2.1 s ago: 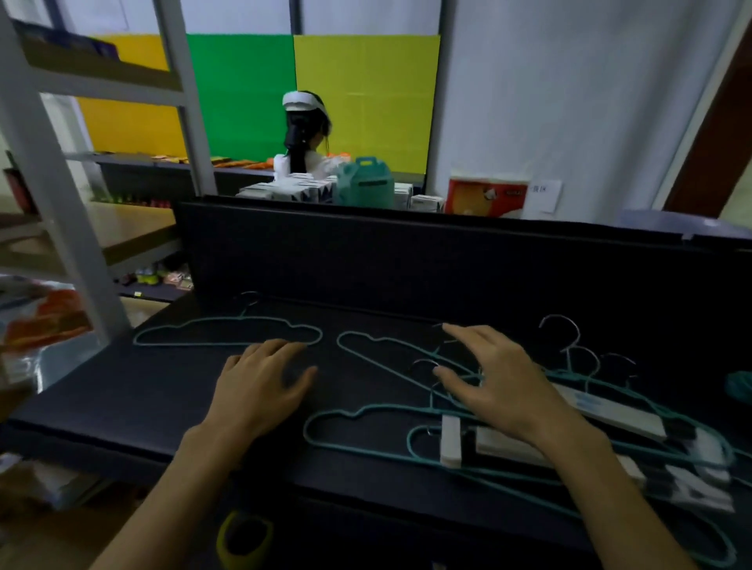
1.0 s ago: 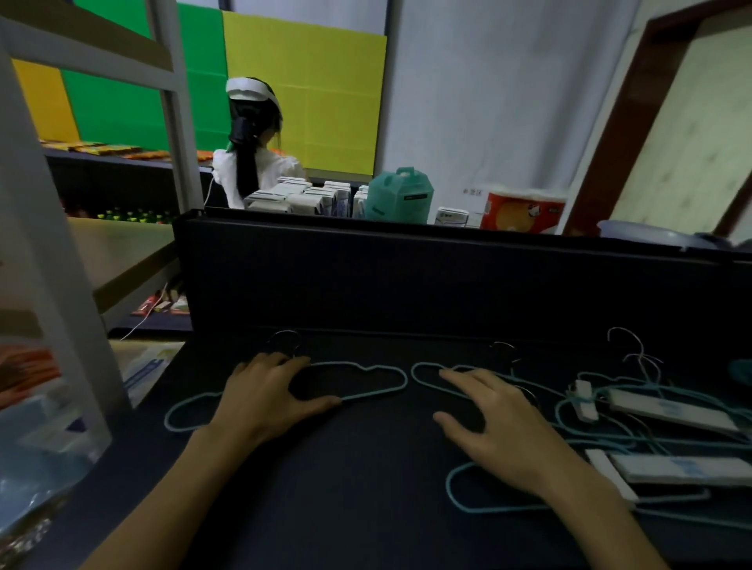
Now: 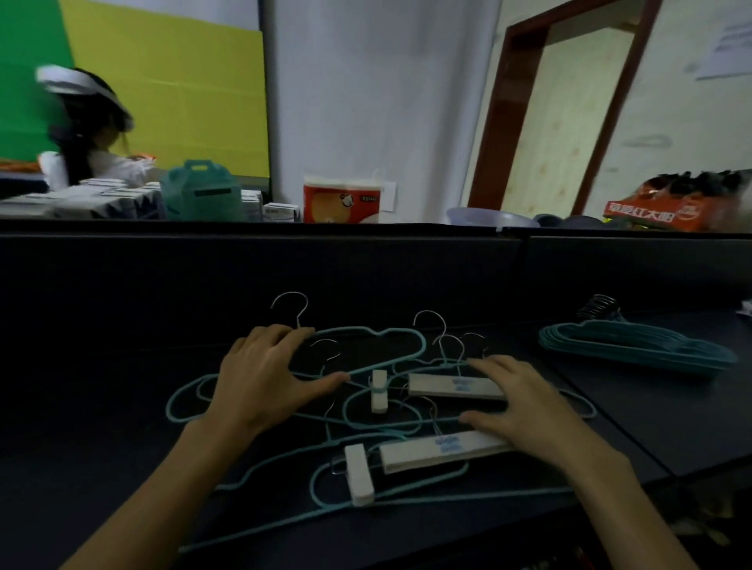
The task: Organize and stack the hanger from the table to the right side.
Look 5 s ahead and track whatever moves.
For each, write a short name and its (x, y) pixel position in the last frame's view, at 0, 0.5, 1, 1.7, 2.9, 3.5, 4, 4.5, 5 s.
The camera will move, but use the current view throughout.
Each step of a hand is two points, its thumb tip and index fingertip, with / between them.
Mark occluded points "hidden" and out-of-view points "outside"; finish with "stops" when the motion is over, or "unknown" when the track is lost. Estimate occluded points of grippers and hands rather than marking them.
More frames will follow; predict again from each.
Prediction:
teal hanger: (296, 362) (298, 368) (308, 369) (295, 381) (325, 365) (517, 409) (613, 406) (619, 349) (621, 336)
white clip hanger: (447, 448) (447, 448) (447, 448) (438, 423) (493, 438) outside outside outside outside
teal hanger: (449, 394) (446, 391) (445, 386) (426, 373) (434, 376) (434, 376) (434, 376) (434, 376) hidden
left hand: (344, 375)/(310, 335) (347, 371)/(297, 339) (357, 371)/(305, 338) (349, 374)/(293, 345) (381, 375)/(340, 328) (597, 453)/(530, 378) (719, 441)/(625, 376) (704, 369)/(630, 335) (697, 348)/(631, 322)
right hand: (456, 412)/(462, 351) (449, 416)/(433, 346) (447, 410)/(432, 340) (433, 390)/(422, 339) (506, 444)/(489, 408) outside outside outside outside

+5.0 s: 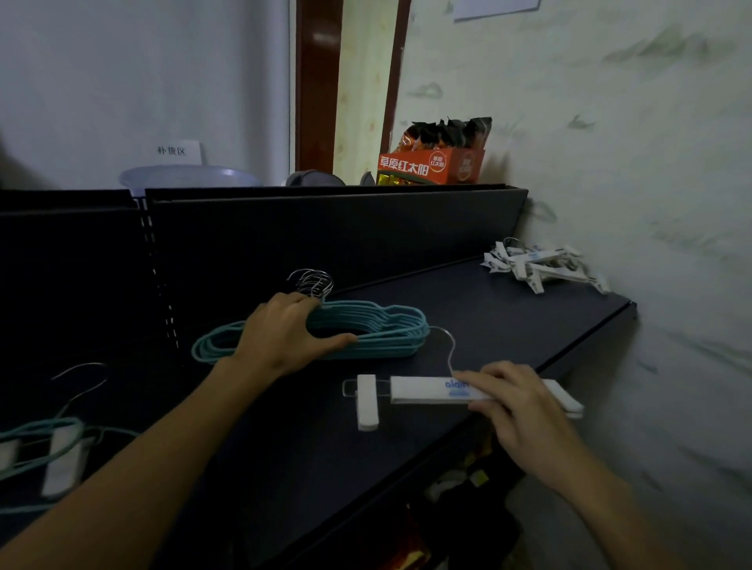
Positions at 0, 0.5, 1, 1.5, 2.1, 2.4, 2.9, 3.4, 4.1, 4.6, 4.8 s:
teal hanger: (311, 326) (316, 326) (330, 328) stops
white clip hanger: (459, 390) (477, 379) (547, 369) (703, 373) (635, 299) (589, 264) (552, 237) (537, 243) (566, 239) hidden hidden
left hand: (357, 337)/(318, 307) (367, 335)/(330, 305) (435, 326)/(407, 298) (579, 337)/(548, 315) (527, 280)/(513, 265) (497, 269)/(486, 258) (489, 261)/(470, 250) (498, 264)/(478, 252) (510, 305)/(480, 295) (511, 466)/(457, 469) outside
right hand: (474, 404)/(456, 372) (490, 389)/(474, 358) (565, 381)/(549, 350) (728, 383)/(711, 359) (651, 304)/(638, 289) (597, 273)/(589, 257) (546, 240)/(534, 228) (527, 248)/(515, 238) (527, 270)/(510, 245) (525, 410)/(493, 371) outside/(485, 528)

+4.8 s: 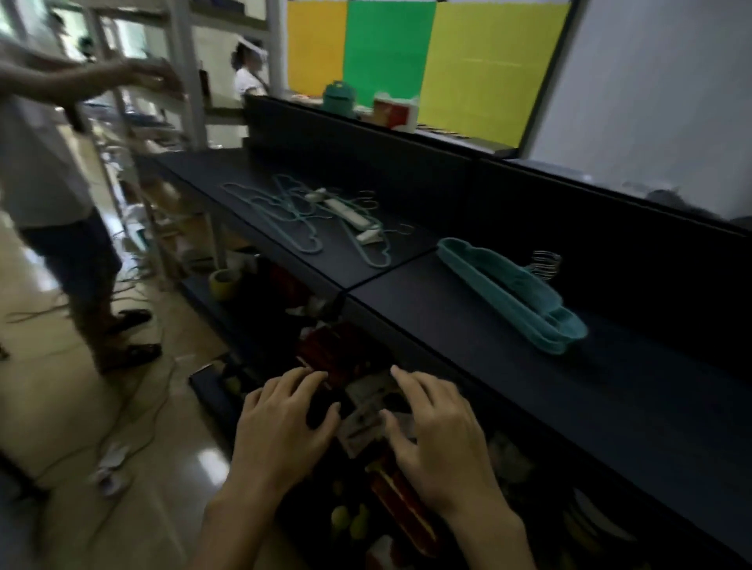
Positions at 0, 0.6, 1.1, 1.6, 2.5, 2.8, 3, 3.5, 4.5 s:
teal hanger: (338, 214) (338, 214) (338, 214) (338, 214) (338, 214) (337, 211) (330, 199) (307, 207) (280, 213)
left hand: (338, 407)/(326, 379) (158, 323)/(146, 310) (112, 271)/(105, 263) (143, 221)/(149, 217) (272, 184)/(285, 175) (271, 175)/(294, 176) (271, 182)/(296, 179) (277, 187)/(303, 183) (244, 198)/(277, 191)
right hand: (380, 412)/(389, 362) (198, 312)/(205, 281) (156, 269)/(164, 248) (169, 212)/(187, 194) (306, 198)/(341, 186) (309, 204)/(341, 188) (302, 191)/(333, 175) (277, 196)/(313, 183) (252, 197)/(288, 187)

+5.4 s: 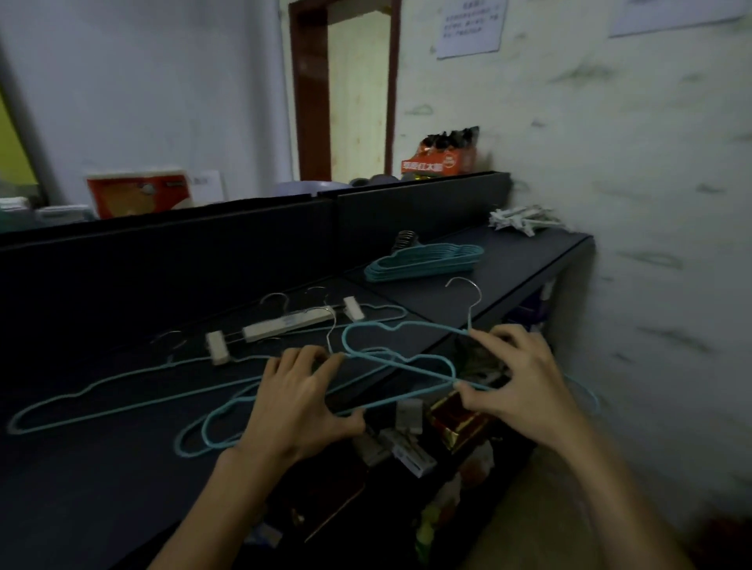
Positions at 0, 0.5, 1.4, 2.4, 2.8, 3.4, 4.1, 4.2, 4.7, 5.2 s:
teal hanger: (468, 362) (628, 339) (498, 243) (450, 245) (449, 245) (440, 241) hidden hidden hidden hidden
teal hanger: (323, 394) (458, 369) (387, 288) (390, 302) (385, 298) (409, 258) (428, 255) stops
left hand: (363, 414)/(336, 366) (502, 386)/(466, 348) (421, 290)/(391, 274) (430, 297)/(398, 278) (426, 293)/(393, 274) (439, 259)/(416, 237) (458, 251)/(436, 236) (459, 252)/(436, 236) (443, 298)/(413, 295) (443, 449)/(393, 457)
right hand: (458, 385)/(466, 327) (619, 358)/(614, 315) (489, 258)/(491, 230) (440, 258)/(429, 238) (436, 259)/(427, 237) (483, 229)/(481, 214) (502, 227)/(496, 213) (499, 229)/(493, 214) (463, 267)/(449, 248) (450, 387)/(422, 366)

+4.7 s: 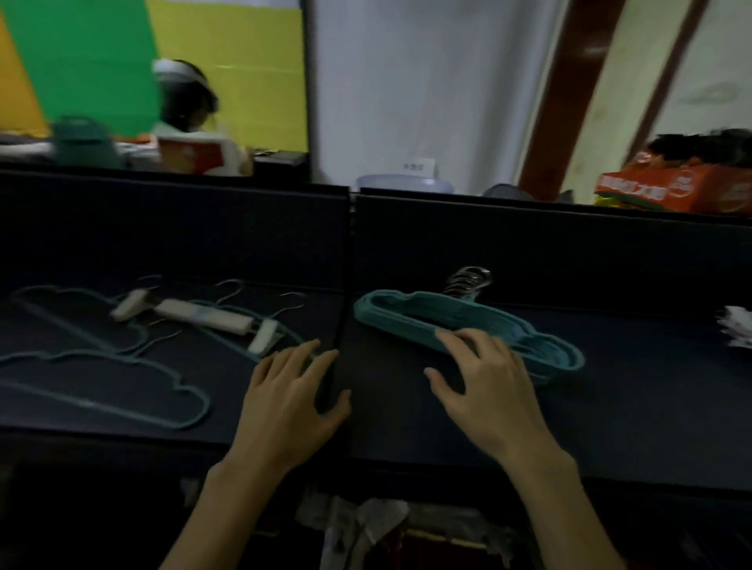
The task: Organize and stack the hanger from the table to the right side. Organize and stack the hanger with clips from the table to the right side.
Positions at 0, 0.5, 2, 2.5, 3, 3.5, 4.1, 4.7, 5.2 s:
teal hanger: (85, 317) (85, 317) (85, 317) (85, 317) (81, 315) (76, 318) (62, 300) (48, 356) (156, 390)
white clip hanger: (204, 316) (204, 316) (204, 316) (204, 316) (204, 316) (203, 314) (186, 299) (109, 414) (271, 464)
left hand: (344, 394)/(329, 361) outside/(14, 537) outside outside/(35, 314) (22, 326)/(103, 295) (33, 324)/(99, 292) (35, 310)/(75, 288) outside/(80, 338) (123, 438)/(189, 371)
right hand: (427, 366)/(438, 322) (103, 528)/(124, 462) outside/(2, 315) outside/(54, 347) (118, 332)/(157, 303) (187, 320)/(198, 296) (172, 308)/(178, 282) (70, 431)/(91, 381) (244, 490)/(254, 430)

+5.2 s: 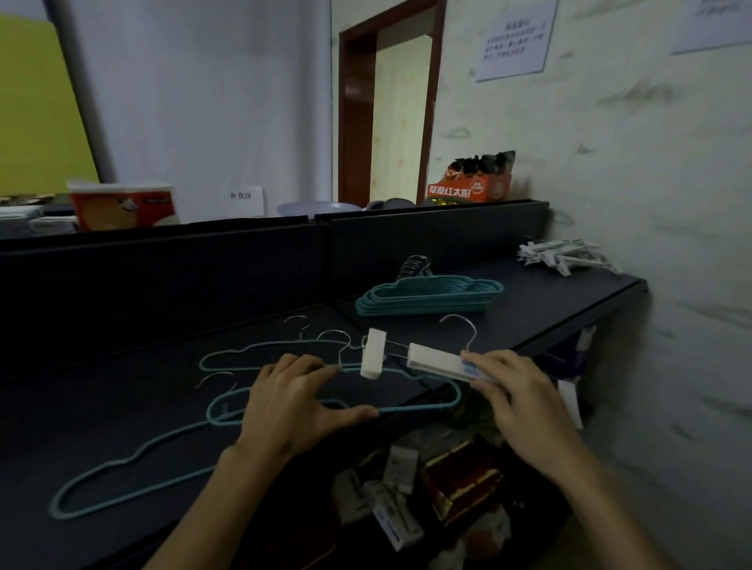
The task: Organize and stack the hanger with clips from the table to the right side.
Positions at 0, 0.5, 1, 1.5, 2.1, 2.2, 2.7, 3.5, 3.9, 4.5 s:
teal hanger: (335, 391) (429, 349) (435, 291) (437, 281) (437, 281) (437, 282) (435, 285) hidden hidden hidden
white clip hanger: (468, 369) (545, 338) (544, 301) (526, 265) (508, 262) (510, 266) (609, 309) outside (700, 293) (587, 249)
left hand: (374, 410)/(337, 373) (464, 363)/(420, 335) (464, 303)/(428, 290) (462, 289)/(428, 282) (463, 286)/(429, 279) (462, 288)/(431, 279) (540, 317)/(524, 306) (693, 337)/(665, 324) (628, 291)/(608, 284) (541, 259)/(523, 258)
right hand: (476, 379)/(461, 351) (552, 349)/(539, 323) (550, 312)/(540, 290) (531, 271)/(524, 254) (512, 268)/(504, 251) (514, 272)/(507, 255) (616, 315)/(608, 300) outside (705, 300)/(699, 286) (593, 251)/(585, 242)

